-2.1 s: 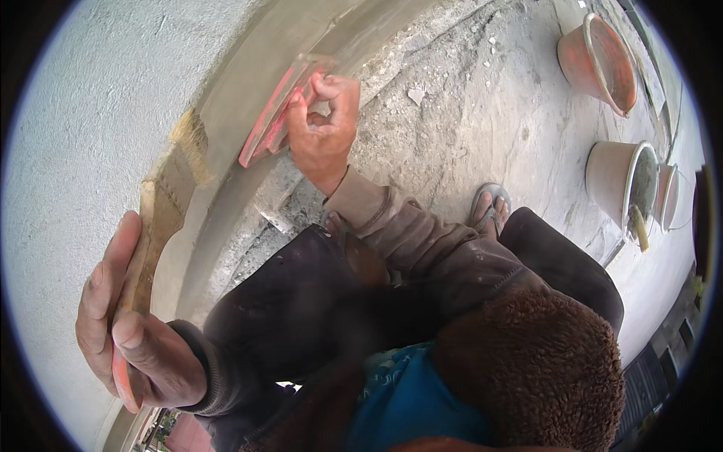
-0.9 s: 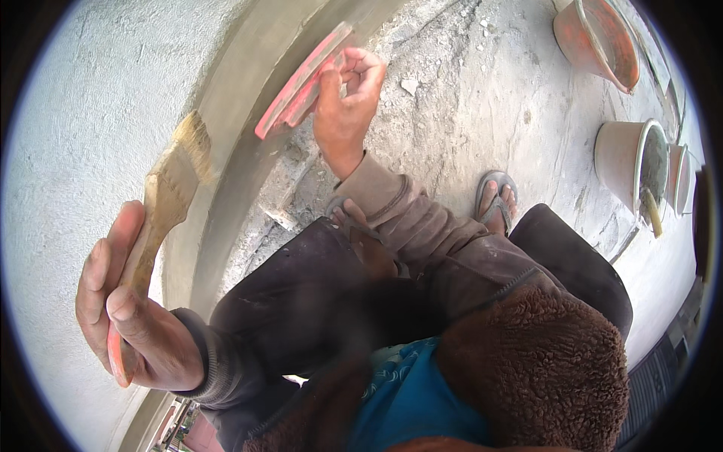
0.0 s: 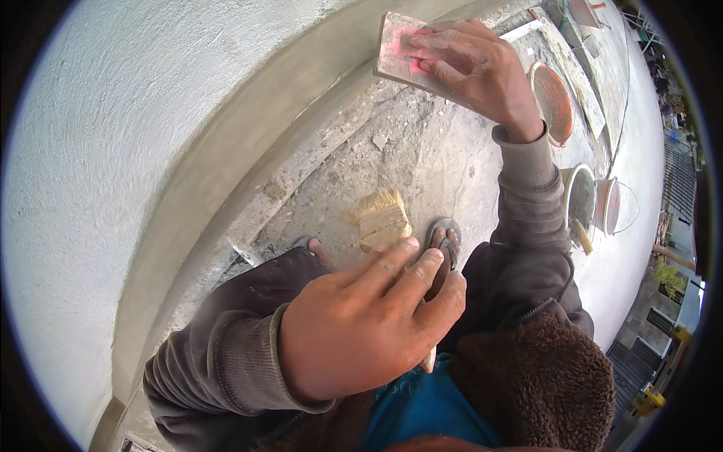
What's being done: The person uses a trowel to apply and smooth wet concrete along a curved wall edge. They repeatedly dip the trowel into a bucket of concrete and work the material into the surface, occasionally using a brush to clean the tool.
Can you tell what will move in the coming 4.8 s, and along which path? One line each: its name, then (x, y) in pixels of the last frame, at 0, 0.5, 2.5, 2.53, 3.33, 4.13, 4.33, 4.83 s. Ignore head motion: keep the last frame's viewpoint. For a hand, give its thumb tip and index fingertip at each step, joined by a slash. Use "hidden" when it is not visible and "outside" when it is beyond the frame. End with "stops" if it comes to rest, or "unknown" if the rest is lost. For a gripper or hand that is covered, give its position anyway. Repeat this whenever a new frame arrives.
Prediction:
red rectangular plastering float: (429, 62) (320, 130) (531, 245) (534, 235) (534, 186) (574, 161) (560, 157) (553, 148)
wooden paintbrush with orange-tipped handle: (394, 258) (359, 272) (427, 167) (443, 160) (557, 174) (538, 91) (556, 112) (573, 157)
left hand: (436, 308)/(447, 278) (417, 305)/(410, 282) (424, 188)/(418, 172) (436, 190)/(434, 173) (545, 203)/(559, 197) (557, 92)/(540, 87) (567, 109)/(557, 105) (575, 162)/(577, 155)
right hand: (428, 59)/(416, 37) (317, 133)/(305, 122) (541, 239)/(541, 231) (546, 232)/(545, 221) (544, 176)/(538, 159) (585, 172)/(580, 156) (574, 162)/(565, 148) (563, 158)/(555, 142)

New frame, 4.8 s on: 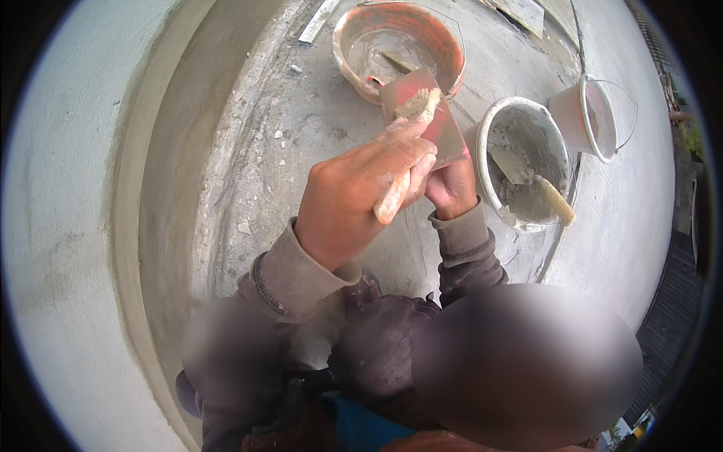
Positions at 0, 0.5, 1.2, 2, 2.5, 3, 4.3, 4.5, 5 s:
red rectangular plastering float: (427, 119) (382, 136) (152, 238) (168, 177) (181, 161) (181, 143) (169, 238) (160, 270) (175, 186)
wooden paintbrush with orange-tipped handle: (407, 147) (305, 234) (206, 384) (192, 401) (191, 401) (191, 400) (188, 410) stops
left hand: (416, 154)/(418, 135) (315, 259)/(311, 242) (230, 412)/(210, 402) (208, 421)/(199, 411) (206, 417)/(199, 411) (206, 415)/(199, 412) (200, 415)/(196, 411) (198, 416)/(193, 412) (191, 414)/(189, 410)
right hand: (451, 123)/(429, 105) (402, 128)/(382, 111) (138, 228)/(127, 201) (135, 171)/(145, 159) (152, 157)/(158, 141) (141, 136)/(148, 120) (171, 239)/(174, 217) (165, 260)/(167, 248) (173, 174)/(174, 158)

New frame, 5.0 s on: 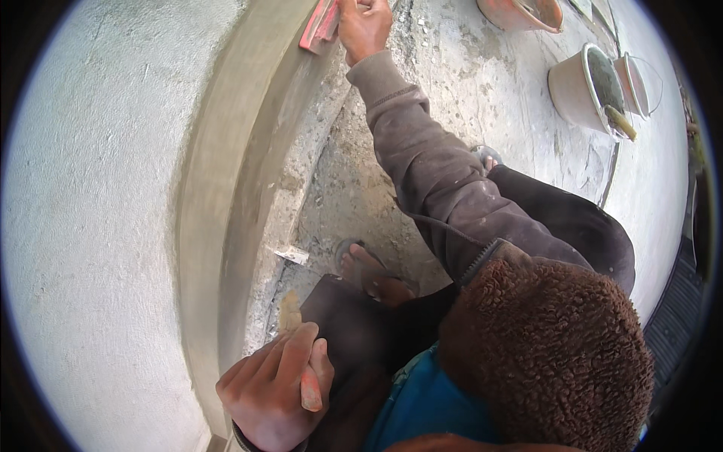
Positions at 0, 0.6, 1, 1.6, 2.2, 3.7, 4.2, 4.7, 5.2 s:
red rectangular plastering float: (322, 23) (327, 3) outside outside outside (279, 78) (239, 190) (269, 74) outside
wooden paintbrush with orange-tipped handle: (297, 341) (300, 313) (308, 294) (308, 293) (294, 290) (328, 295) (337, 295) (340, 296) (339, 290)
left hand: (316, 342)/(307, 336) (318, 319)/(309, 313) (330, 298)/(321, 294) (325, 298)/(320, 293) (317, 300)/(304, 288) (381, 307)/(361, 304) (395, 311)/(368, 304) (385, 305)/(368, 308) (384, 301)/(366, 297)
right hand: (331, 6)/outside outside outside outside outside (269, 66)/(266, 59) (233, 208)/(228, 199) (258, 65)/(253, 60) outside

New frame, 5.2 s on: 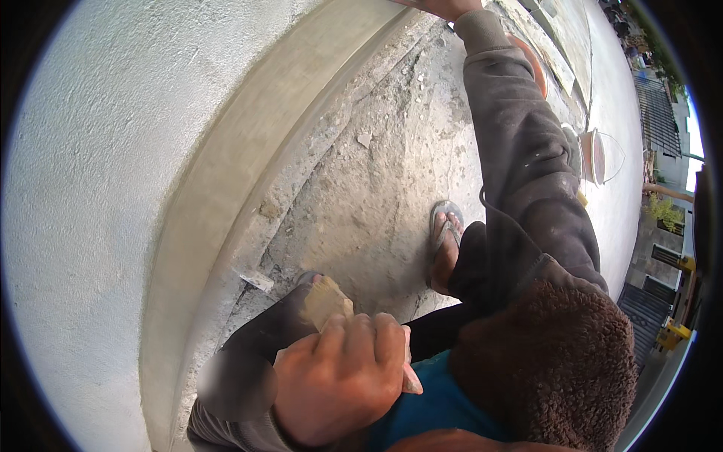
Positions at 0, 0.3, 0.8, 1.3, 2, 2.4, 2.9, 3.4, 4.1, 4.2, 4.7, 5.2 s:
red rectangular plastering float: (412, 3) (253, 149) (292, 93) (403, 53) (318, 124) (250, 199) (246, 198) (235, 218) (262, 157) (223, 225) (221, 247) (224, 235)
wooden paintbrush with orange-tipped handle: (350, 324) (358, 312) (352, 321) (372, 329) (358, 338) (338, 357) (328, 368) (302, 371) (268, 375) (262, 387) (253, 387) (268, 384)
left hand: (390, 335)/(377, 331) (395, 323)/(383, 324) (386, 329)/(381, 331) (409, 334)/(396, 350) (388, 339)/(377, 352) (361, 357)/(360, 354) (346, 365)/(344, 359) (304, 369)/(300, 365) (273, 375)/(266, 364) (259, 392)/(258, 378) (253, 384)/(254, 387) (272, 385)/(264, 373)
right hand: outside (269, 146)/(253, 153) (290, 102)/(283, 108) (423, 45)/(428, 39) (332, 113)/(346, 103) (267, 175)/(278, 167) (261, 179)/(272, 164) (254, 199)/(263, 185) (280, 153)/(295, 139) (239, 211)/(251, 197) (240, 224)/(249, 210) (245, 215)/(255, 200)

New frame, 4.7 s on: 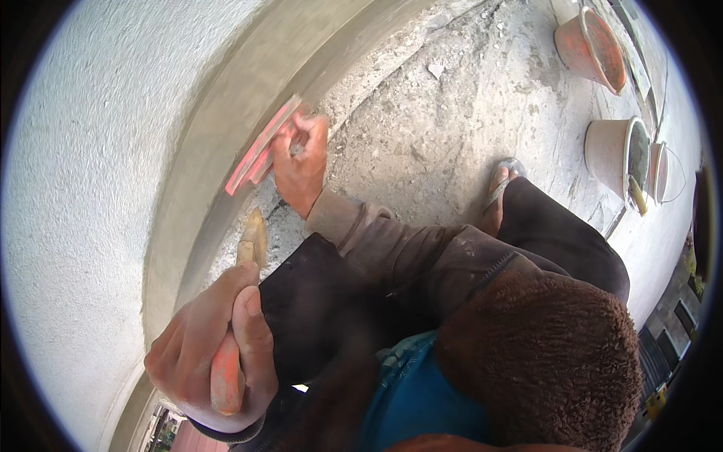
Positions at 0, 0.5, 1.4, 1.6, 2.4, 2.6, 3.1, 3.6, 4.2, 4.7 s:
red rectangular plastering float: (263, 145) (269, 132) (379, 9) outside outside outside outside outside (389, 25) (416, 32)
wooden paintbrush with orange-tipped handle: (242, 292) (263, 291) (372, 229) (355, 225) (358, 263) (362, 263) (359, 234) (414, 201) (395, 209) (396, 206)
left hand: (243, 287)/(243, 291) (267, 294)/(262, 276) (415, 248)/(407, 238) (403, 249)/(395, 235) (409, 285)/(393, 282) (412, 281)/(399, 281) (395, 239)/(385, 244) (434, 212)/(432, 211) (420, 223)/(412, 221) (424, 219)/(420, 212)
right hand: (290, 123)/(302, 109) (297, 114)/(311, 101) outside outside outside outside outside outside (418, 8)/(431, 1) (436, 15)/(444, 4)

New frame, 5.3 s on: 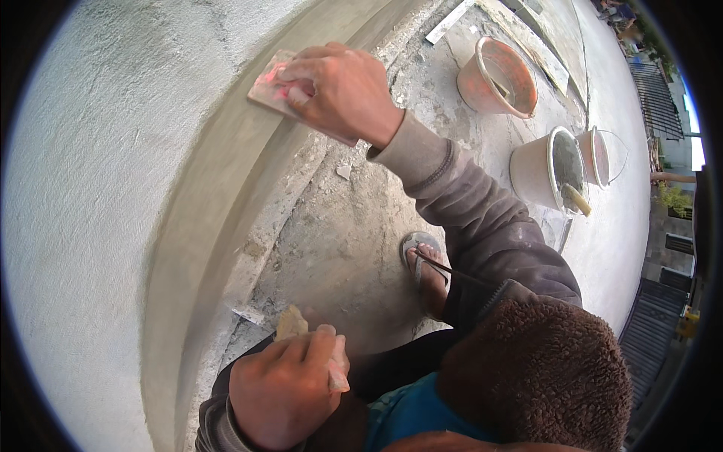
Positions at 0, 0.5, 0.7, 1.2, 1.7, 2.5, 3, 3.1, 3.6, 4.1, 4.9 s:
red rectangular plastering float: (299, 97) (449, 6) (437, 131) (391, 6) outside (280, 93) outside (319, 54) (346, 34) (329, 47) (260, 161)
wooden paintbrush with orange-tipped handle: (305, 342) (284, 324) (323, 254) (373, 247) (339, 230) (328, 279) (319, 340) (334, 316) (301, 372) (329, 411) (271, 407)
left hand: (333, 346)/(326, 344) (316, 337)/(301, 326) (359, 294)/(346, 267) (388, 283)/(394, 265) (348, 262)/(345, 240) (353, 303)/(352, 283) (353, 354)/(338, 345) (362, 334)/(349, 325) (327, 391)/(311, 382) (330, 413)/(320, 402) (268, 416)/(266, 410)
right hand: (294, 88)/(287, 79) outside (442, 99)/(424, 91) outside outside (274, 83)/(264, 80) outside (297, 44)/(287, 42) (319, 27)/(323, 28) (316, 20)/(318, 20) (280, 125)/(289, 109)

